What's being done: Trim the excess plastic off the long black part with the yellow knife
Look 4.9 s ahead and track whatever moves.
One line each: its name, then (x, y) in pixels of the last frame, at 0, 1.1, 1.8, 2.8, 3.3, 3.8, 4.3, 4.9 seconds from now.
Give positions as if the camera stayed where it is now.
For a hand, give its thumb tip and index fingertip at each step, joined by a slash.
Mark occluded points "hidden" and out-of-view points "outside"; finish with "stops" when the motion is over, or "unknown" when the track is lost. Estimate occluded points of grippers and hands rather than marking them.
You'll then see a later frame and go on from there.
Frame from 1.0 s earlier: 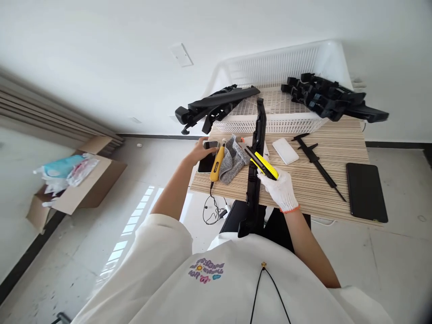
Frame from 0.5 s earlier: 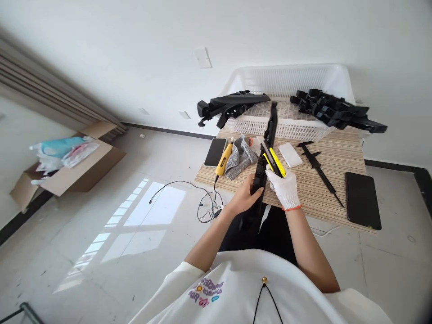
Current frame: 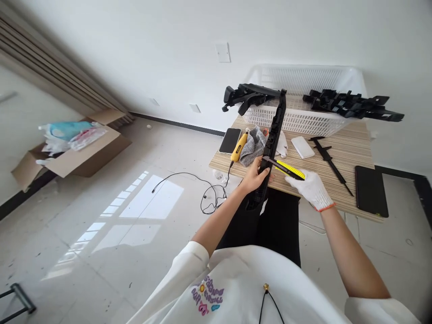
long black plastic part: (269, 151) (273, 154) (273, 153) (275, 152) (278, 153) (279, 149) stops
yellow utility knife: (287, 168) (295, 161) (299, 167) (299, 168) (302, 163) (302, 167) (301, 170) (298, 170)
right hand: (286, 177)/(289, 177) (291, 174)/(296, 174) (294, 179)/(300, 177) (295, 179)/(300, 181) (302, 168)/(301, 175) (302, 172)/(301, 178) (302, 173)/(300, 180) (303, 172)/(302, 183)

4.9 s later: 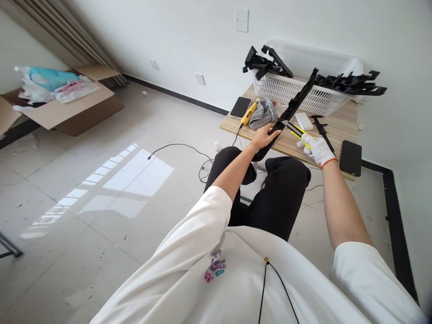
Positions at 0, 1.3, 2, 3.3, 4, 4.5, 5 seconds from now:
long black plastic part: (286, 117) (286, 114) (286, 108) (290, 106) (293, 105) stops

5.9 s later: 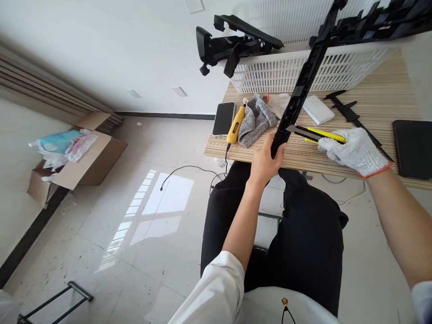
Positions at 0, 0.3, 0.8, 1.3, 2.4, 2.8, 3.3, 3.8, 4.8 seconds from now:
long black plastic part: (298, 97) (287, 99) (275, 121) (275, 113) (275, 111) (277, 111) (279, 112) (277, 112) (272, 126)
left hand: (284, 145)/(281, 137) (276, 145)/(271, 136) (280, 155)/(277, 136) (281, 158)/(278, 132) (274, 162)/(275, 137) (276, 162)/(277, 137) (275, 163)/(277, 136) (275, 161)/(277, 137) (275, 163)/(272, 131)
right hand: (318, 143)/(325, 150) (319, 143)/(326, 152) (315, 146)/(327, 158) (324, 142)/(322, 144) (328, 140)/(325, 135) (327, 141)/(325, 134) (327, 141)/(326, 132) (325, 139)/(324, 131) (324, 139)/(325, 139)

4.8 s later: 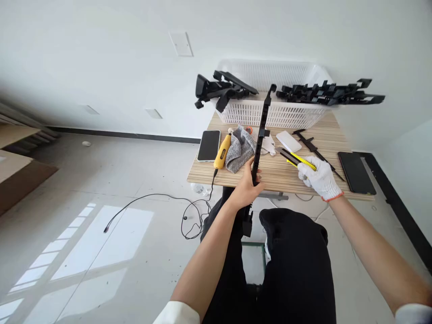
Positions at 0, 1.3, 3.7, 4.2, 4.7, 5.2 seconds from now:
long black plastic part: (258, 153) (258, 155) (253, 143) (254, 145) (255, 147) (256, 153)
yellow utility knife: (298, 160) (284, 157) (276, 158) (274, 160) (276, 161) (287, 165)
left hand: (263, 185)/(258, 157) (265, 181)/(257, 156) (257, 159)/(255, 165) unknown
right hand: (299, 164)/(299, 164) (286, 161)/(286, 163) (276, 163)/(281, 168) (275, 165)/(281, 171) (277, 168)/(283, 174) (288, 170)/(296, 180)

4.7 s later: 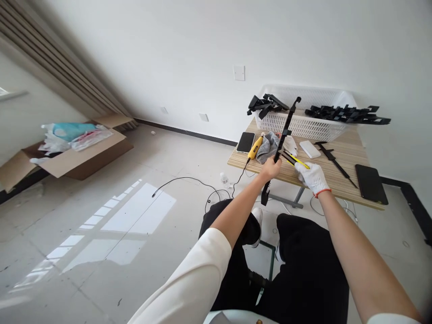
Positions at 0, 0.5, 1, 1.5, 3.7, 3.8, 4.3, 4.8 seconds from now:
yellow utility knife: (295, 160) (304, 165) (305, 166) (303, 164) (299, 161) (299, 159) (296, 164) (294, 165)
left hand: (281, 161)/(280, 163) (281, 160)/(281, 164) (281, 161)/(280, 163) (281, 160)/(280, 163) (280, 149)/(279, 161) (278, 150)/(279, 161) (277, 154)/(278, 161) (278, 155)/(279, 161)
right hand: (295, 165)/(299, 171) (304, 168)/(309, 178) (305, 168)/(310, 177) (302, 168)/(308, 176) (298, 165)/(302, 170) (297, 165)/(301, 170) (296, 166)/(297, 173) (294, 166)/(296, 174)

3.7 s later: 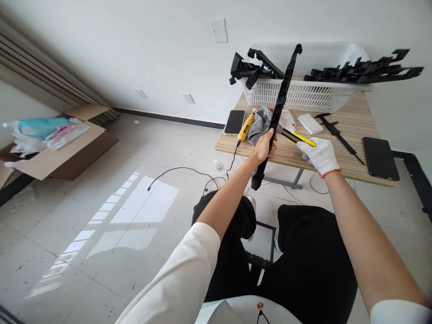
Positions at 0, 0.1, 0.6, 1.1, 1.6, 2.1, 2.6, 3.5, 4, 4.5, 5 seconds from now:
long black plastic part: (276, 116) (276, 115) (273, 119) (272, 119) (274, 121) (271, 124) (268, 119) (270, 113) (277, 117) (296, 104) (283, 121)
yellow utility knife: (298, 138) (298, 136) (294, 142) (292, 144) (296, 148) (297, 146) (294, 146) hidden hidden (311, 114) (316, 120)
left hand: (274, 124)/(274, 140) (272, 127)/(274, 141) (271, 132)/(273, 140) (272, 133)/(274, 140) (272, 134)/(273, 141) (271, 131)/(272, 139) (269, 129)/(271, 139) (268, 130)/(271, 140) (273, 130)/(274, 140) (291, 121)/(290, 130) (281, 129)/(290, 129)

